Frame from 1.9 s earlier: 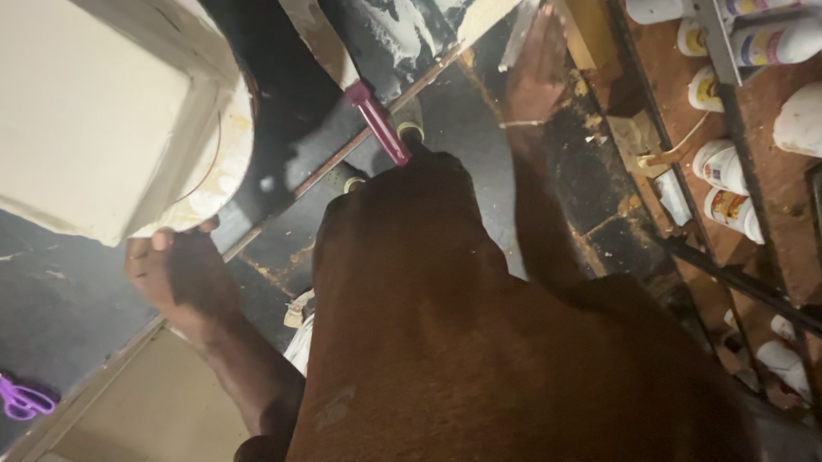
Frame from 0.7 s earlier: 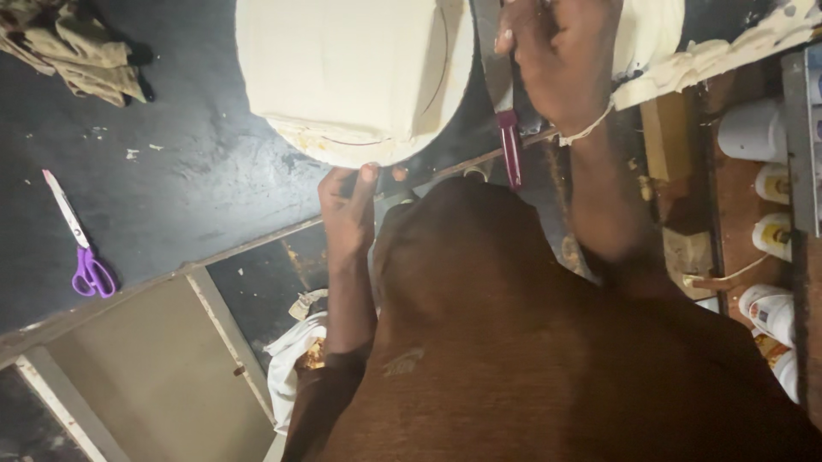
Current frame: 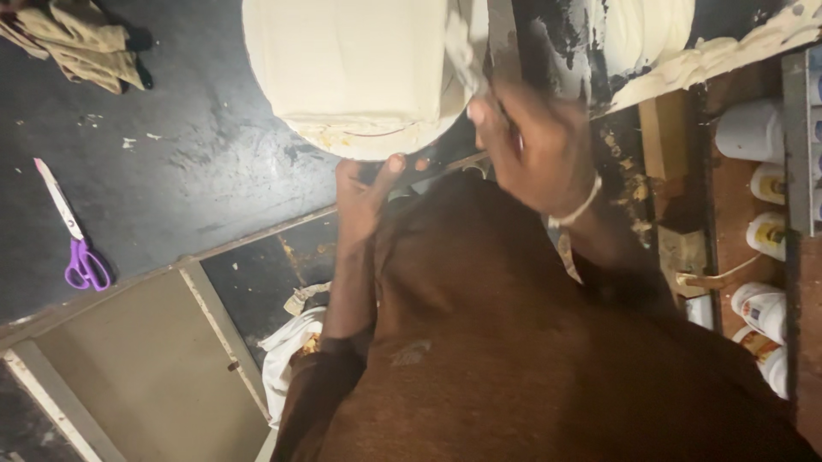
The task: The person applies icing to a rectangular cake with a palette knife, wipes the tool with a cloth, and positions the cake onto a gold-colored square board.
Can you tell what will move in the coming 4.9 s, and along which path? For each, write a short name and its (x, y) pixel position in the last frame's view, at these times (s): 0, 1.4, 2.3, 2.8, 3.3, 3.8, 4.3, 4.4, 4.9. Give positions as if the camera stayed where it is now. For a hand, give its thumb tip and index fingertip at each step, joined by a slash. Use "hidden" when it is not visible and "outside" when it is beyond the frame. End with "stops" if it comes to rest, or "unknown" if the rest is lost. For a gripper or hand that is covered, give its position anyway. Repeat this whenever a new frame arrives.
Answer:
white iced rectangular cake: (353, 51) (362, 72) (347, 125) (340, 102) (345, 71) (348, 56) (342, 83) (336, 83) (374, 72)
round white cake turntable: (362, 62) (362, 84) (343, 141) (341, 118) (347, 86) (359, 69) (359, 93) (355, 93) (374, 84)
palette knife with maroon handle: (505, 45) (505, 45) (505, 45) (505, 45) (517, 129) (569, 114) (539, 94) (565, 79) (613, 106)
triangular serrated icing scraper: (465, 49) (605, 100) (471, 178) (454, 154) stops
left hand: (400, 158)/(400, 139) (382, 165)/(385, 148) (289, 182)/(328, 160) (277, 191)/(309, 164) (263, 163)/(300, 135) (288, 138)/(323, 112) (299, 153)/(324, 112) (294, 154)/(319, 112) (321, 152)/(350, 137)
right hand: (478, 98)/(478, 107) (623, 152)/(623, 136) (481, 208)/(473, 198) (458, 157)/(495, 123) (533, 207)/(524, 174) (592, 201)/(578, 170) (572, 175)/(558, 116) (590, 145)/(581, 94) (622, 144)/(601, 119)

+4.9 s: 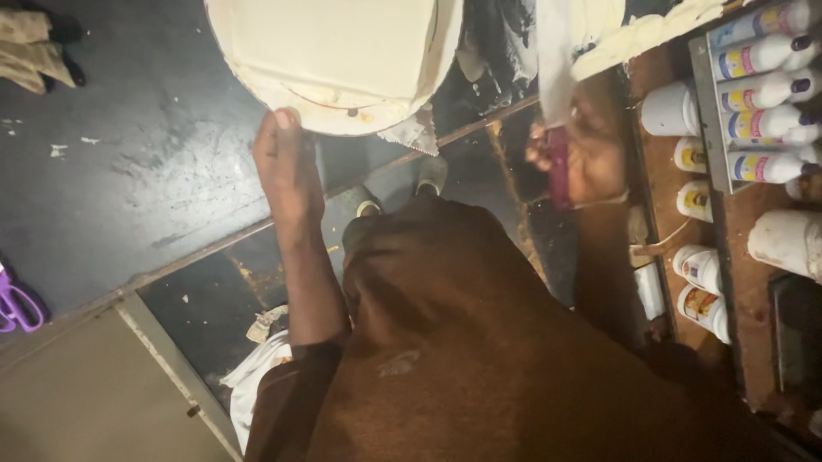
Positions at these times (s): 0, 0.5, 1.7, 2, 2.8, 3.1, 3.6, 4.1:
white iced rectangular cake: (334, 36) (342, 9) (368, 23) (358, 47) (352, 71) (354, 72) (349, 74) (355, 69)
round white cake turntable: (334, 49) (330, 18) (362, 33) (354, 60) (340, 82) (342, 82) (337, 84) (344, 77)
palette knife with maroon handle: (555, 83) (549, 59) (578, 2) (522, 11) hidden hidden hidden (404, 75)
left hand: (280, 117)/(309, 107) (326, 124)/(343, 115) (355, 136)/(358, 115) (334, 129)/(344, 119) (330, 132)/(341, 117) (333, 133)/(346, 124) (333, 134)/(345, 125) (337, 139)/(347, 129)
right hand: (566, 114)/(546, 92) (567, 109)/(557, 80) (581, 68)/(584, 18) (550, 49)/(528, 4) (534, 61)/(517, 45) (524, 63)/(507, 52) (524, 76)/(492, 52) (485, 125)/(447, 122)

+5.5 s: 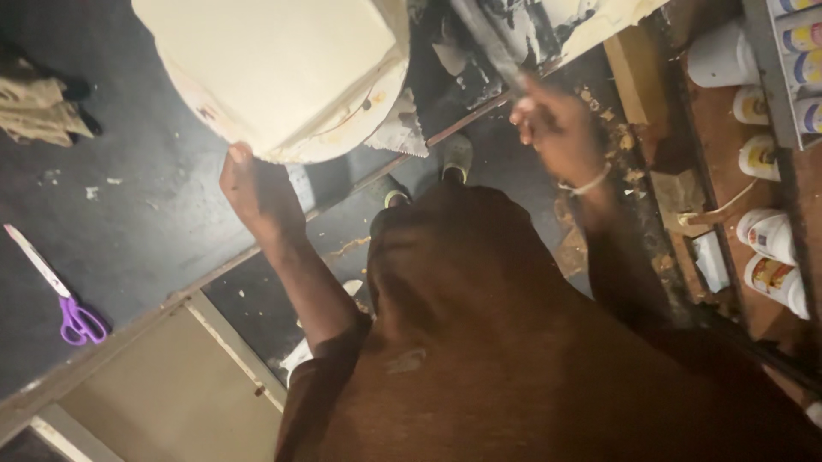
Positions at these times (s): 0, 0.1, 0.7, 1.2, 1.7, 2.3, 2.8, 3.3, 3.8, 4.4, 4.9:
white iced rectangular cake: (270, 58) (281, 65) (313, 61) (313, 61) (232, 42) (155, 36) (155, 57) (136, 77) (140, 57) (180, 85) (196, 114)
round white cake turntable: (280, 67) (290, 73) (317, 74) (317, 74) (209, 56) (112, 51) (119, 73) (102, 91) (113, 77) (143, 104) (155, 133)
palette knife with maroon handle: (495, 49) (529, 73) (559, 38) (535, 1) (499, 20) (408, 14) (402, 67) (403, 69) (438, 98) (369, 48) (336, 77)
left hand: (231, 147)/(266, 152) (239, 147)/(271, 132) (439, 161)/(420, 129) (323, 156)/(318, 135) (258, 145)/(269, 140) (248, 150)/(257, 143) (280, 154)/(279, 126) (224, 184)/(210, 160) (224, 164)/(222, 147) (200, 158)/(224, 153) (206, 164)/(229, 155)
right hand: (524, 109)/(518, 74) (549, 106)/(537, 84) (570, 97)/(583, 49) (559, 71)/(551, 42) (508, 83)/(512, 44) (434, 111)/(443, 52) (419, 133)/(418, 86) (415, 118)/(430, 122) (455, 157)/(440, 139) (395, 86)/(377, 42) (368, 95)/(345, 70)

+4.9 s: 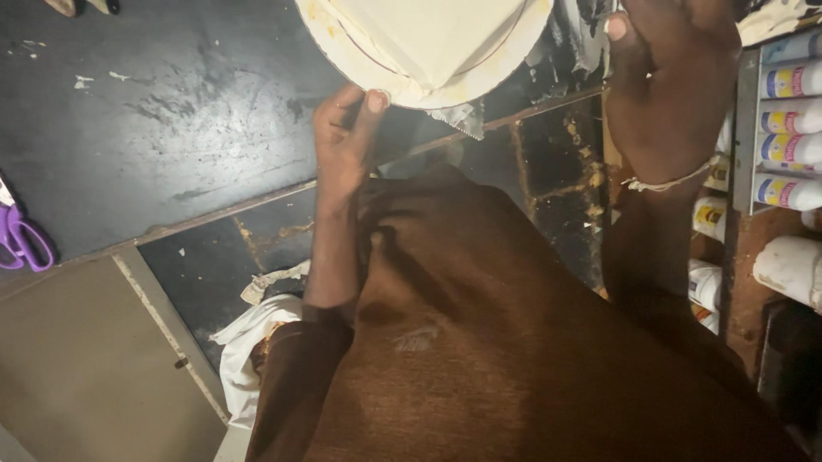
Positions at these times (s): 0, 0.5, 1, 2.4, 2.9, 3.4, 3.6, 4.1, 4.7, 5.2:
white iced rectangular cake: (426, 28) (427, 32) (427, 31) outside outside outside outside outside outside outside
round white cake turntable: (425, 38) (424, 42) (425, 41) outside outside outside outside outside outside outside
palette knife with maroon handle: (604, 13) (594, 14) (551, 19) (755, 112) (772, 103) (788, 95) (794, 92) (768, 99) (737, 107) (659, 104)
left hand: (380, 93)/(394, 87) (378, 96)/(392, 107) (382, 93)/(399, 87) (297, 73)/(313, 53) (363, 52)/(333, 28) (329, 49)/(291, 22) (283, 51)/(263, 4) (283, 60)/(251, 14) (278, 63)/(265, 14) (326, 37)/(298, 7)
right hand: (632, 40)/(630, 5) (612, 46)/(615, 14) (585, 65)/(568, 23) (746, 127)/(774, 103) (818, 89)/outside unknown

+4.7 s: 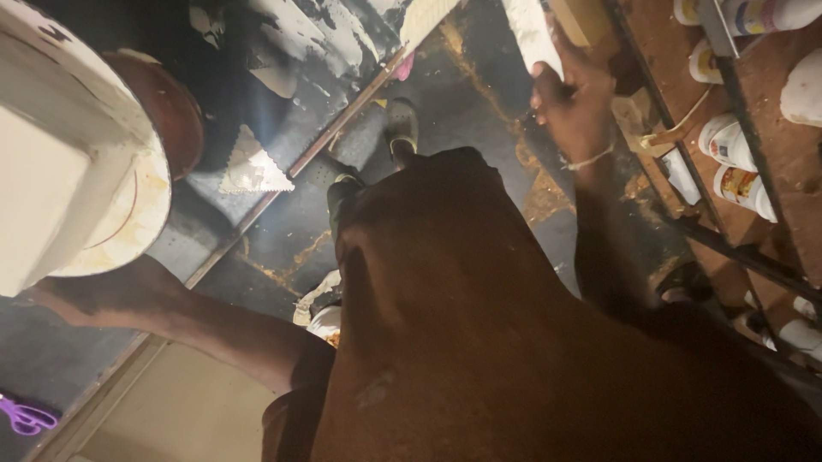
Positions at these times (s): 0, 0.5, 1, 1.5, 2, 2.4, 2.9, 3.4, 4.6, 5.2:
white iced rectangular cake: (28, 186) (25, 171) (5, 164) (8, 177) (36, 170) (20, 167) (9, 167) (28, 187) (10, 162) (107, 161)
round white cake turntable: (71, 154) (63, 147) (42, 159) (46, 176) (74, 167) (57, 163) (51, 161) (70, 180) (54, 155) (113, 168)
palette knife with maroon handle: (533, 36) (452, 73) (559, 24) outside (441, 2) (374, 106) outside outside (363, 39) (385, 21)
left hand: (26, 282)/outside (39, 248)/(4, 233) (47, 244)/outside (46, 262)/outside (46, 280)/(5, 251) (44, 273)/(23, 249) (29, 284)/(12, 245) (24, 288)/(12, 242) (21, 278)/(17, 231) (61, 254)/(90, 224)
right hand: (535, 67)/(553, 20) (487, 132)/(490, 97) (570, 66)/(566, 35) (519, 34)/outside (453, 27)/outside (440, 139)/(413, 104) (479, 52)/(458, 4) (432, 20)/outside (455, 95)/(436, 57) (399, 58)/(391, 6)

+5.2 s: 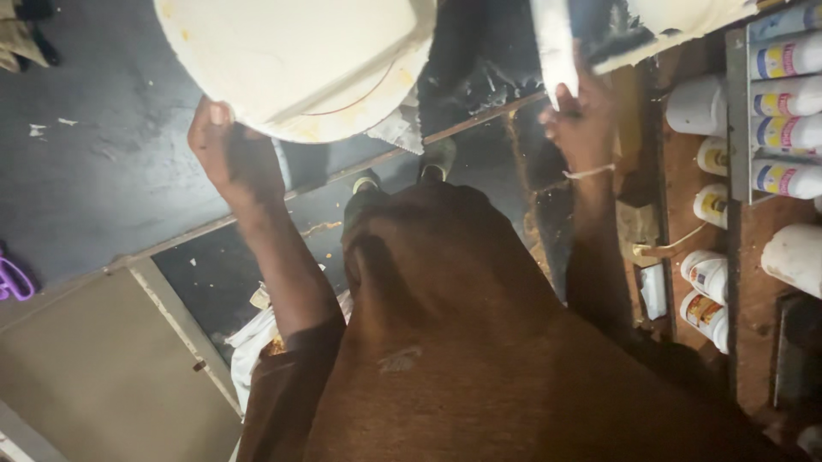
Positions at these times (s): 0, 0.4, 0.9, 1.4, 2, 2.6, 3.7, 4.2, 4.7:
white iced rectangular cake: (298, 45) (300, 47) (310, 49) (275, 33) (289, 56) (297, 47) (255, 19) (267, 22) (269, 25)
round white cake turntable: (298, 54) (300, 57) (319, 59) (283, 44) (290, 66) (300, 57) (274, 33) (283, 34) (282, 36)
palette knife with maroon handle: (555, 54) (535, 100) (516, 106) (552, 77) (521, 82) hidden (616, 126) (564, 98) (521, 64)
left hand: (213, 104)/(241, 93) (228, 121)/(239, 90) (307, 148)/(309, 126) (246, 132)/(269, 117) (195, 97)/(234, 109) (263, 118)/(288, 107) (246, 116)/(271, 95) (250, 116)/(274, 133) (263, 120)/(282, 129)
right hand: (549, 88)/(567, 45) (558, 144)/(557, 108) (541, 180)/(531, 164) (536, 130)/(545, 100) (538, 127)/(540, 86) (530, 59)/(533, 59) (577, 133)/(594, 118) (576, 127)/(575, 94) (524, 80)/(541, 64)

